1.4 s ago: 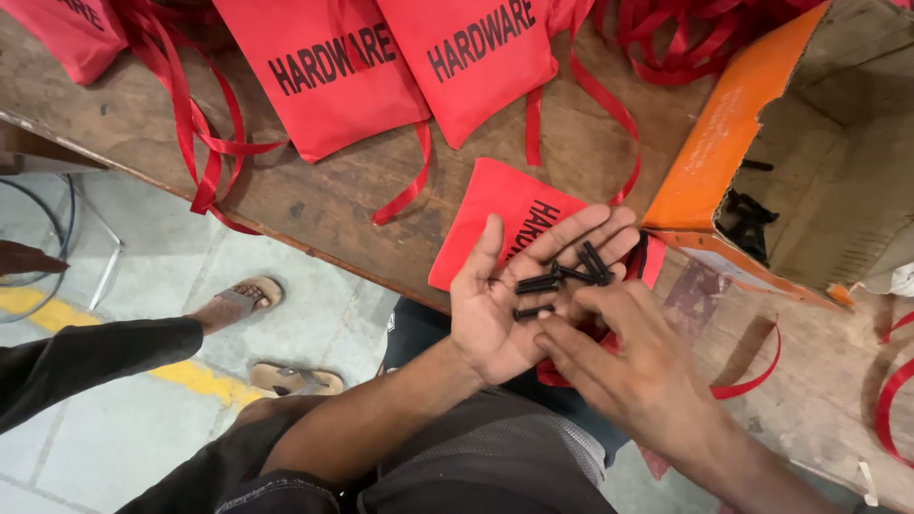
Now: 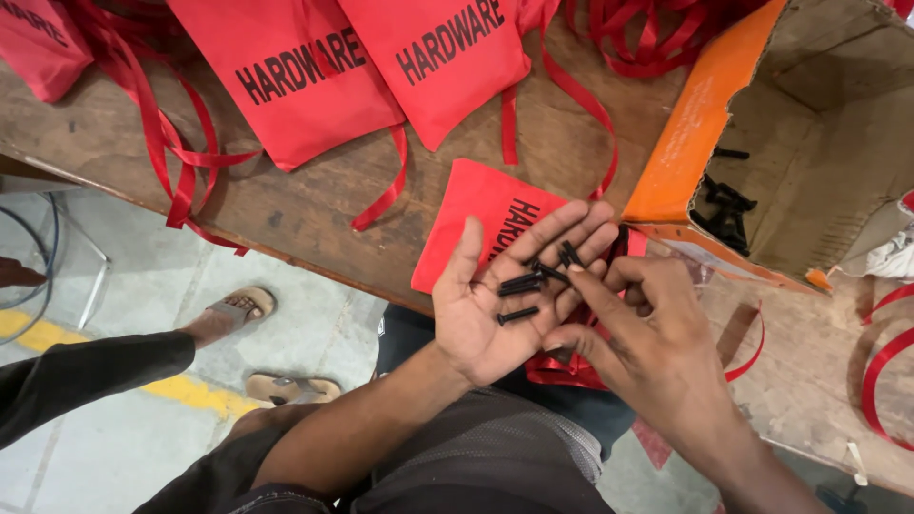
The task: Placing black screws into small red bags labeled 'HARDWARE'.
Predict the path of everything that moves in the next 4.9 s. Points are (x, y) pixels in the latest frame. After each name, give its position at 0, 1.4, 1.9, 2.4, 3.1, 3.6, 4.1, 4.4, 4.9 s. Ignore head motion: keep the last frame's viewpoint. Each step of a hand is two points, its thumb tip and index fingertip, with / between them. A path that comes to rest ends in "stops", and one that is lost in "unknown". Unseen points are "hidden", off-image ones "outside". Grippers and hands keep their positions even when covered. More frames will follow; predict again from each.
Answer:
red HARDWARE zipper bag: (507, 228) (545, 270) (544, 256) (610, 268) (629, 247) (627, 254) (628, 311) (651, 406) (825, 145)
handful of black screws: (537, 281) (723, 390) (700, 352) (664, 337) hidden hidden hidden hidden hidden
left hand: (467, 213)/(583, 205) (638, 327)/(611, 287) (610, 319)/(608, 304) (649, 331)/(654, 319) (632, 293)/(638, 282) (603, 287)/(605, 274) (591, 317)/(582, 303) (664, 448)/(655, 400) (641, 318)/(644, 298)
right hand: (555, 345)/(576, 278) (783, 358)/(725, 326) (751, 305)/(673, 291) (714, 297)/(676, 303) (781, 250)/(629, 225) (742, 335)/(649, 276) (672, 396)/(689, 350) (628, 422)/(645, 355) unknown

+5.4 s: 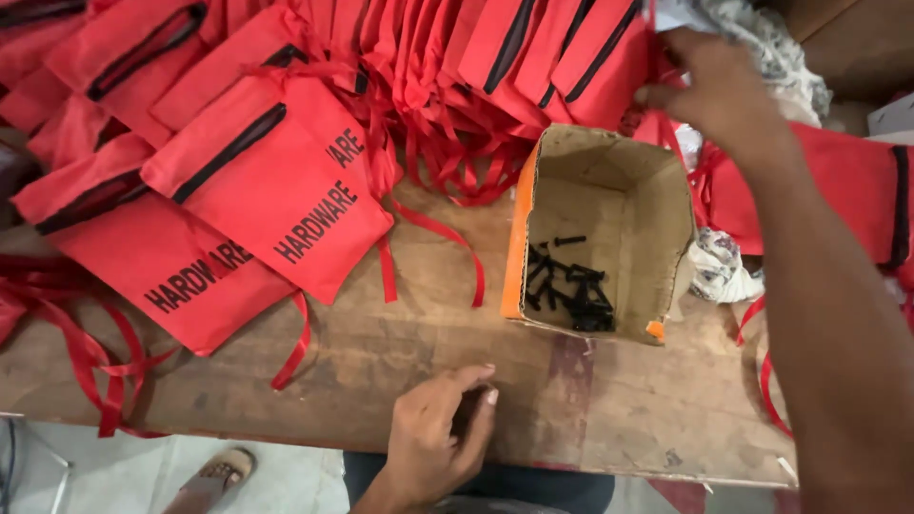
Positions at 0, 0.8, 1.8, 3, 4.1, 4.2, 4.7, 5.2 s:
red HARDWARE zipper bag: (614, 71) (613, 101) stops
red HARDWARE zipper bag: (835, 193) (812, 197) (737, 324) (431, 349) stops
handful of black screws: hidden hidden hidden hidden hidden (512, 406) (483, 402) (485, 405)
left hand: (492, 394)/(488, 371) (501, 399)/(500, 376) (449, 389)/(462, 348) (470, 381)/(459, 351) (471, 356)/(546, 346) (478, 355)/(545, 344) (448, 353)/(507, 332) (447, 355)/(512, 336)
right hand: (642, 103)/(666, 57) (798, 219)/(830, 149) (735, 320)/(725, 290) (559, 297)/(551, 237) (551, 401)/(512, 363) (557, 384)/(526, 319) (564, 302)/(545, 248) (608, 250)/(592, 230)

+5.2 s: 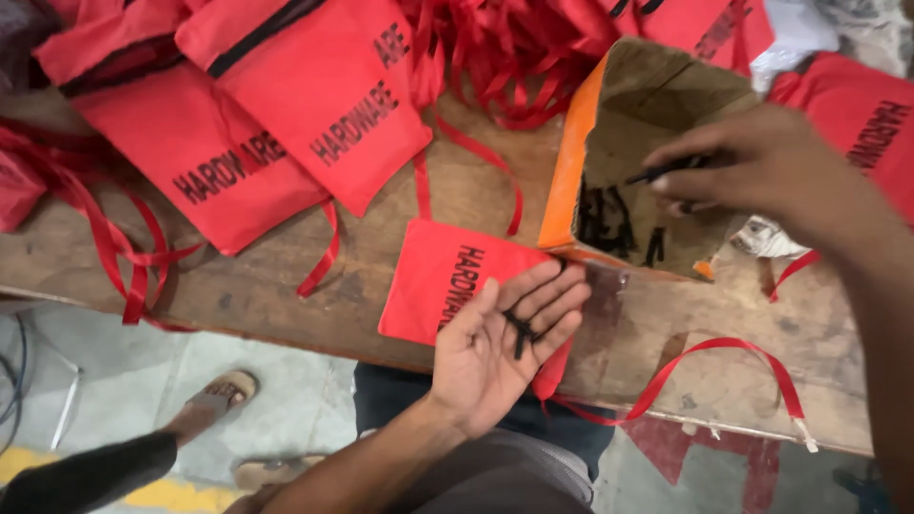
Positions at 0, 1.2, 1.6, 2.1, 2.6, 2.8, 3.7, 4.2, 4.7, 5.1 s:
handful of black screws: (520, 331) (508, 301) (497, 303) (505, 305) (503, 310) (505, 311) (512, 306) stops
left hand: (487, 276)/(555, 266) (445, 266)/(523, 254) (439, 265)/(521, 250) (441, 264)/(530, 249) (455, 267)/(532, 259) (455, 266)/(537, 253) (454, 267)/(537, 258) (444, 265)/(536, 251) (448, 266)/(532, 264) (451, 272)/(532, 265)
right hand: (673, 188)/(656, 166) (534, 317)/(511, 256) (566, 302)/(547, 256) (550, 318)/(529, 296) (560, 301)/(533, 278) (560, 317)/(531, 295) (582, 276)/(591, 263) (561, 315)/(553, 289) (554, 295)/(547, 262) (536, 286)/(532, 262)

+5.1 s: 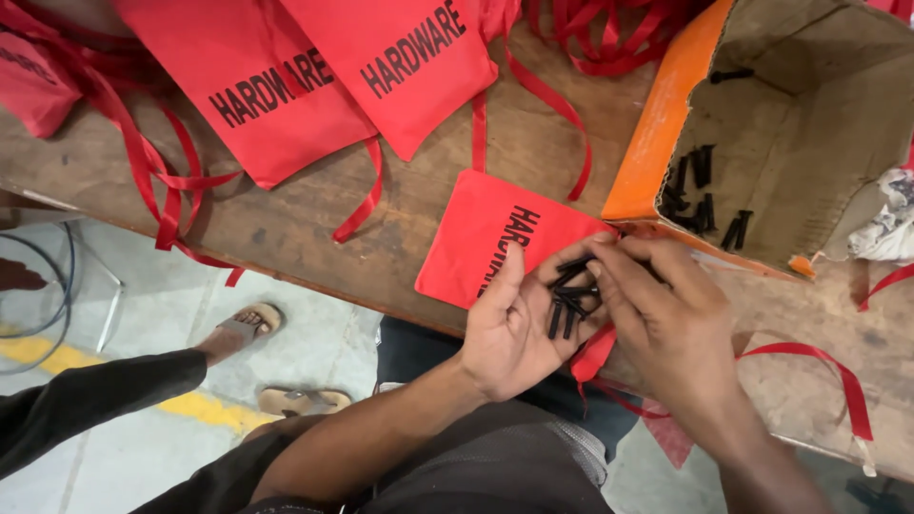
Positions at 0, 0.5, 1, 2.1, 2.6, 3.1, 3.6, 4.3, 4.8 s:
right hand: (601, 272)/(603, 244) (590, 273)/(596, 248) (595, 277)/(604, 255) (622, 290)/(623, 265) (656, 307)/(656, 284) (562, 450)/(551, 421) (593, 323)/(596, 301) (579, 318)/(591, 290) (586, 320)/(590, 304)

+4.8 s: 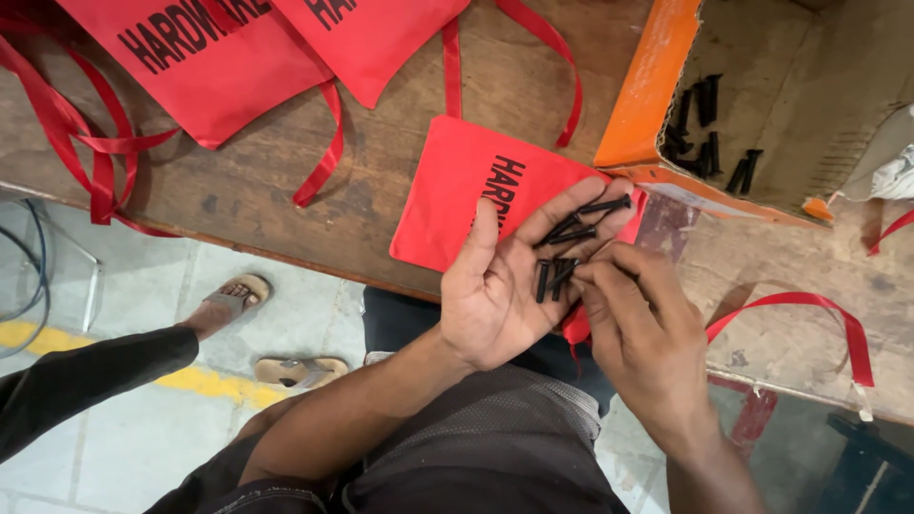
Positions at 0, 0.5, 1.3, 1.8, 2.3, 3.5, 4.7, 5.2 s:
red HARDWARE zipper bag: (497, 197) (497, 197) (497, 197) (497, 197) (497, 197) (497, 197) (515, 213) (525, 208)
handful of black screws: (568, 246) (569, 245) (572, 243) (570, 249) (570, 250) (690, 290) (667, 278) (661, 272)
left hand: (475, 195)/(599, 184) (477, 195)/(601, 183) (475, 197)/(599, 185) (480, 197)/(604, 187) (475, 195)/(600, 186) (626, 277)/(607, 229) (597, 271)/(585, 248) (586, 259)/(579, 249)
right hand: (583, 283)/(588, 266) (589, 281)/(584, 256) (586, 307)/(548, 289) (610, 280)/(582, 238) (655, 268)/(651, 214) (771, 273)/(690, 246) (732, 252)/(652, 238) (716, 241)/(637, 234)

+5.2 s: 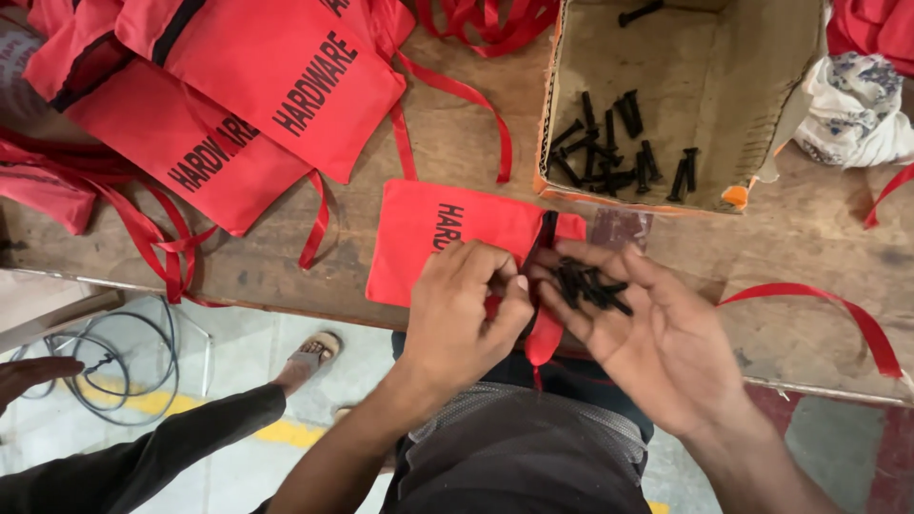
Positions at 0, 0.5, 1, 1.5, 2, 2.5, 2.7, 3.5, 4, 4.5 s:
red HARDWARE zipper bag: (468, 246) (489, 242) (480, 237) (473, 247) (762, 244) outside outside outside stops
handful of black screws: (590, 286) (552, 286) hidden hidden hidden hidden hidden hidden hidden hidden
left hand: (519, 284)/(506, 276) (523, 303)/(510, 294) (463, 284)/(437, 289) (415, 293)/(409, 297) (462, 440)/(459, 407) (561, 300)/(553, 290) (562, 291)/(554, 284) (561, 274)/(558, 262) (551, 267)/(545, 256) (525, 256)/(519, 238)
right hand: (635, 248)/(563, 253) (593, 249)/(531, 245) (609, 208)/(482, 226) (568, 362)/(547, 288) (788, 231)/(841, 156) outside outside outside outside outside

